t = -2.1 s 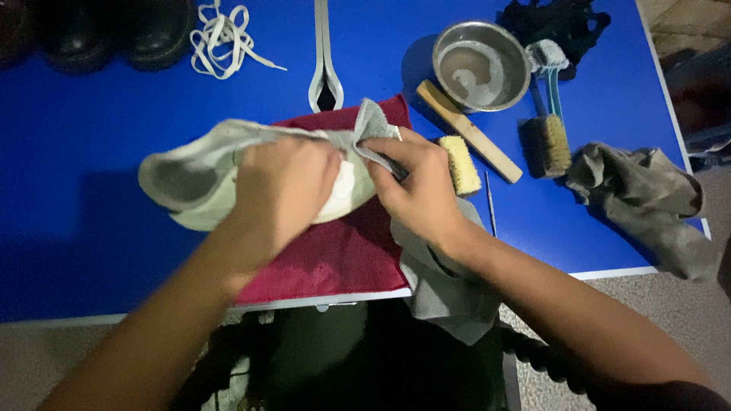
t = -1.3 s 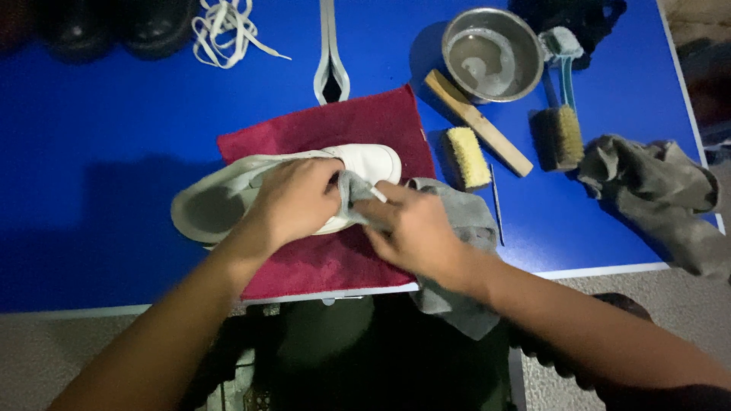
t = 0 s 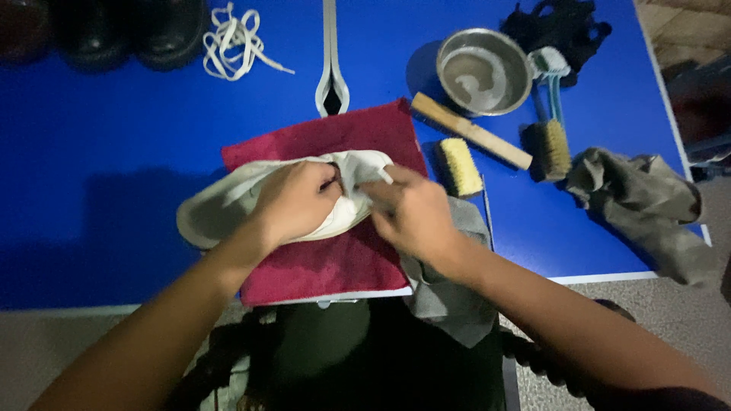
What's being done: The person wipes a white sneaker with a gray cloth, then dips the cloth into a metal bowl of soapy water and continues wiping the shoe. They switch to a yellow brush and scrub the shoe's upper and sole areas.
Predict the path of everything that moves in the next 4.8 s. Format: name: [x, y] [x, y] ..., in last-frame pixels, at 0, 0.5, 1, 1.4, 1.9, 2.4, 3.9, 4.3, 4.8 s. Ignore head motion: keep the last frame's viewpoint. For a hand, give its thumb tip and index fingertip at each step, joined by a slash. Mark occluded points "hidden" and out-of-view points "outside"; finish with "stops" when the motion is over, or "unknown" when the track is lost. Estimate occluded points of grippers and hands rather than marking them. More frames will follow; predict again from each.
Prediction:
white sneaker: [280, 198] [280, 194] [282, 203] [279, 206] [278, 206] [280, 208] [308, 216] stops
gray cloth: [443, 263] [446, 264] [446, 265] [448, 260] [448, 255] [449, 262] [446, 261] [450, 252] [447, 238]
left hand: [339, 182]/[328, 196] [335, 169]/[328, 187] [341, 180]/[334, 198] [342, 185]/[334, 199] [347, 186]/[336, 205] [342, 182]/[334, 197] [344, 192]/[349, 212] [333, 167]/[340, 189] [328, 160]/[341, 188]
right hand: [375, 209]/[364, 194] [381, 198]/[376, 181] [376, 210]/[364, 194] [373, 176]/[360, 157] [367, 174]/[353, 170] [367, 182]/[355, 180] [388, 164]/[371, 135] [379, 221]/[358, 201] [370, 282]/[356, 238]

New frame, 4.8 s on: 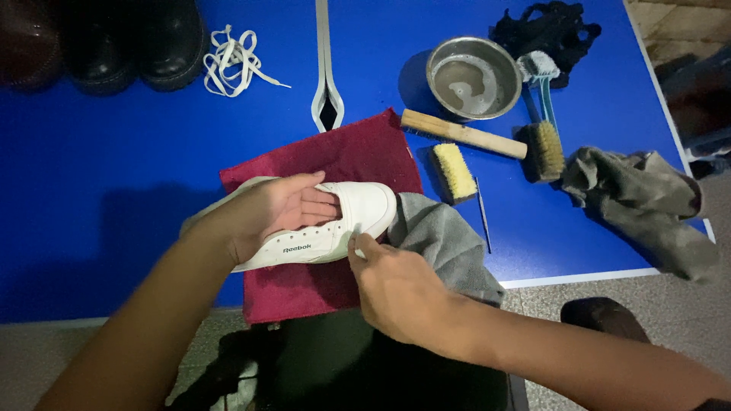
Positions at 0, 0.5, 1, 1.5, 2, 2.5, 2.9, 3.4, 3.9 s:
white sneaker: [299, 228] [297, 229] [295, 230] [297, 229] [287, 209] [288, 191] [310, 205] [310, 202] [306, 207]
gray cloth: [440, 245] [444, 279] [441, 279] [446, 272] stops
left hand: [322, 174]/[338, 200] [317, 163]/[340, 200] [330, 168]/[345, 197] [320, 179]/[338, 202] [356, 197]/[360, 211] [347, 193]/[351, 210] [353, 202]/[359, 229] [364, 188]/[363, 195] [357, 189]/[366, 194]
right hand: [366, 290]/[351, 247] [390, 222]/[371, 197] [377, 208]/[354, 185] [378, 246]/[360, 241] [398, 203]/[365, 181] [414, 193]/[381, 198] [426, 177]/[395, 165] [418, 191]/[396, 204] [410, 189]/[369, 176]

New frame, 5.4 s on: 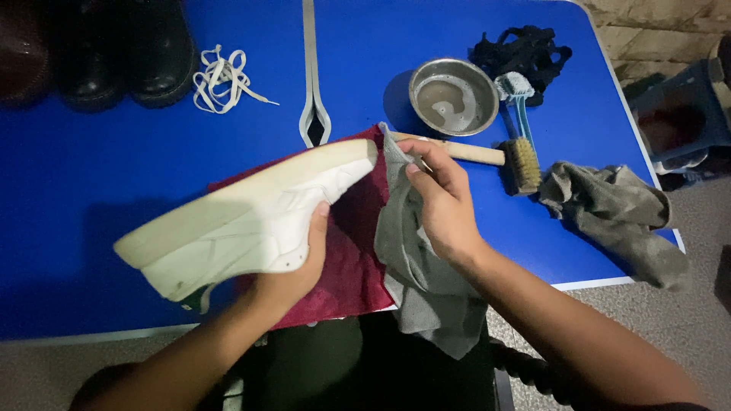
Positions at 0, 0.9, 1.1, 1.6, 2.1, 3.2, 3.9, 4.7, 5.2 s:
white sneaker: [246, 219] [256, 236] [243, 227] [243, 167] [295, 215] [294, 216] stops
gray cloth: [423, 260] [434, 290] [430, 274] [427, 277] [428, 272] [431, 267] [434, 253] [437, 244] [436, 243]
left hand: [327, 212]/[298, 173] [363, 232]/[351, 205] [370, 227]/[363, 205] [327, 215]/[327, 203] [313, 235]/[323, 225] [305, 221]/[299, 220] [314, 215]/[294, 209] [305, 222]/[296, 214] [307, 209]/[292, 208]
right hand: [415, 168]/[398, 144] [369, 209]/[340, 197] [399, 173]/[374, 159] [400, 182]/[370, 178] [395, 166]/[413, 165] [401, 160]/[404, 164] [443, 125]/[439, 133] [474, 121]/[481, 120] [482, 103]/[480, 107]

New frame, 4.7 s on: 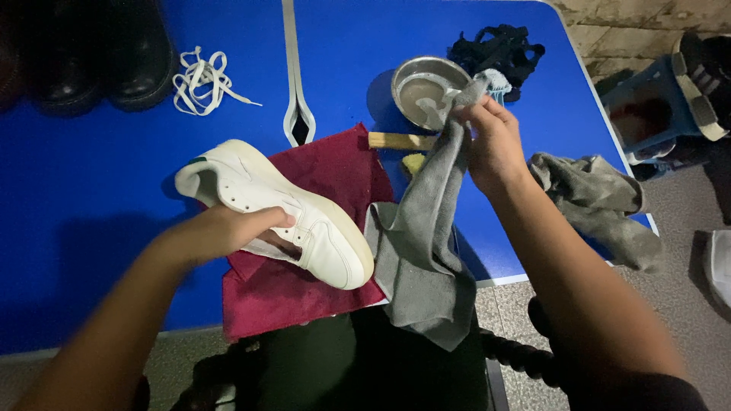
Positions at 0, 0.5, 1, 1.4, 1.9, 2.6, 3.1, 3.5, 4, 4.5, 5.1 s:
white sneaker: [280, 212] [277, 213] [276, 211] [278, 212] [273, 211] [263, 204] [269, 198] [262, 194] [268, 193] [276, 195] [276, 192]
gray cloth: [425, 237] [424, 236] [429, 240] [430, 239] [427, 231] [411, 296] [416, 289] [407, 286] [409, 286] [418, 281] [422, 285]
left hand: [293, 219]/[283, 213] [294, 207]/[279, 207] [292, 214]/[276, 216] [288, 219]/[271, 213] [292, 223]/[290, 232] [324, 208]/[320, 211] [326, 202]/[307, 190] [322, 201]/[312, 195] [324, 198]/[315, 195] [324, 201]/[317, 201] [328, 206]/[320, 192]
right hand: [455, 115]/[462, 114] [462, 97]/[460, 101] [455, 112]/[452, 109] [425, 110]/[434, 105] [457, 86]/[450, 100] [350, 226]/[334, 221] [348, 217]/[331, 217] [345, 214]/[328, 216] [347, 215]/[331, 217] [352, 205]/[339, 204] [353, 218]/[333, 218]

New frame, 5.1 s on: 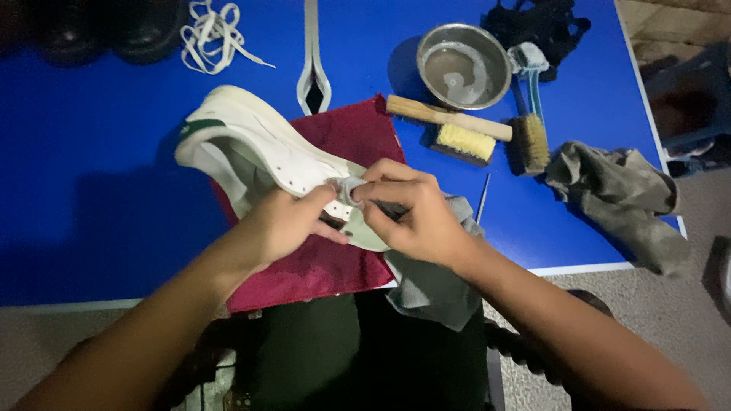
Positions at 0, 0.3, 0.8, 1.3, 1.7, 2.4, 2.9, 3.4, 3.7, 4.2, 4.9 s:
white sneaker: [286, 163] [281, 162] [287, 164] [284, 163] [289, 164] [297, 168] [300, 166] [301, 166] [297, 166] [297, 169] [302, 170]
left hand: [340, 182]/[331, 166] [342, 182]/[331, 166] [341, 183]/[340, 172] [337, 184]/[338, 178] [345, 184]/[343, 181] [341, 192]/[347, 178] [327, 199]/[339, 180] [328, 198]/[337, 172] [330, 186]/[328, 163] [317, 185]/[321, 167] [326, 181]/[335, 180]
right hand: [365, 198]/[345, 196] [361, 215]/[350, 216] [363, 197]/[353, 199] [350, 210]/[345, 210] [355, 212]/[347, 209] [377, 205]/[346, 196] [396, 186]/[370, 175] [407, 237]/[373, 244] [385, 208]/[353, 199] [419, 236]/[383, 247] [403, 207]/[382, 199]

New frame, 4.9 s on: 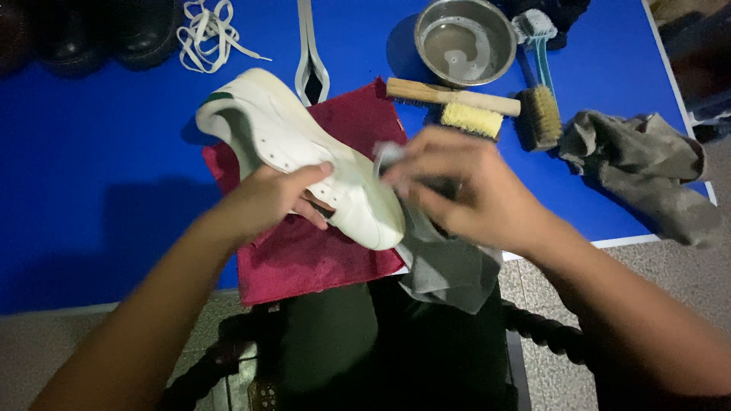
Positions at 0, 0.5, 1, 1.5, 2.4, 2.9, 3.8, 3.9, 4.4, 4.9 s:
white sneaker: [304, 160] [294, 155] [296, 155] [296, 156] [189, 93] [237, 134] [250, 182] [251, 175] [248, 157] [279, 152]
gray cloth: [445, 251] [441, 252] [454, 228] [444, 218] [424, 227] [437, 245] [440, 232] [443, 221] [428, 217] [412, 237]
left hand: [328, 169]/[339, 169] [350, 177]/[351, 176] [346, 169]/[348, 172] [345, 181]/[347, 182] [256, 112]/[250, 87] [327, 158]/[286, 108] [319, 162]/[294, 158] [300, 151]/[277, 151] [213, 128]/[237, 139] [234, 115]/[265, 124]
right hand: [404, 189]/[382, 182] [382, 174]/[372, 178] [370, 212]/[370, 232] [478, 112]/[509, 131] [435, 169]/[449, 186] [415, 170]/[420, 195] [373, 186]/[382, 202] [367, 200]/[370, 214] [361, 259]/[350, 264] [397, 175]/[401, 108]

